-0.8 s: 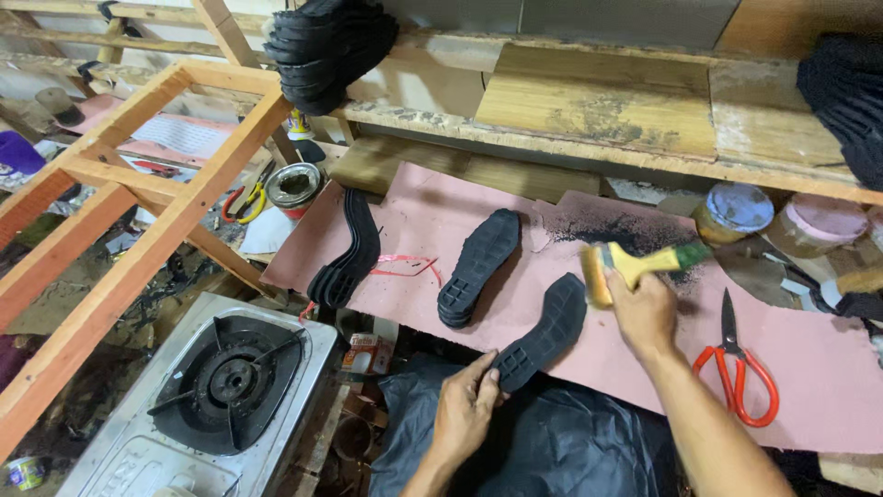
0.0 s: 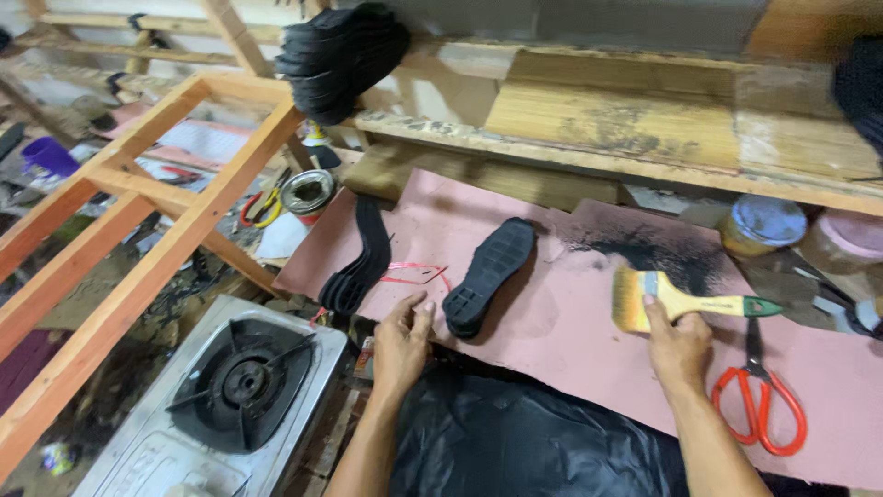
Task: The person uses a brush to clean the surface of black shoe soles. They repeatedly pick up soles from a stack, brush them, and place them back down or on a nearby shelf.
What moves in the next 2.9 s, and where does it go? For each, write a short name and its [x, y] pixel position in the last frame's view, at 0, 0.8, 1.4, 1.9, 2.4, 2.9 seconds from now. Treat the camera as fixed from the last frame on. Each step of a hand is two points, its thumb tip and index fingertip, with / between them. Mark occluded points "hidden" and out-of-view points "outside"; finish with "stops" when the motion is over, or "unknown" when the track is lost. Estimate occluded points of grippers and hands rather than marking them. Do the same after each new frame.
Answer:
yellow paintbrush with green tip: [683, 302] [681, 301] [677, 302] [563, 302] [559, 408] [585, 411]
black shoe sole: hidden [395, 264] [539, 332] [537, 361] [553, 354] [565, 354]
left hand: [429, 307]/[420, 294] [365, 308]/[352, 300] [504, 371]/[509, 374] [495, 403]/[496, 384] [499, 409]/[505, 390] [502, 407]/[511, 390]
right hand: [648, 298]/[660, 313] [643, 299]/[655, 308] [643, 297]/[656, 308] [554, 330]/[556, 323] [548, 411]/[560, 406] [561, 426]/[566, 412]

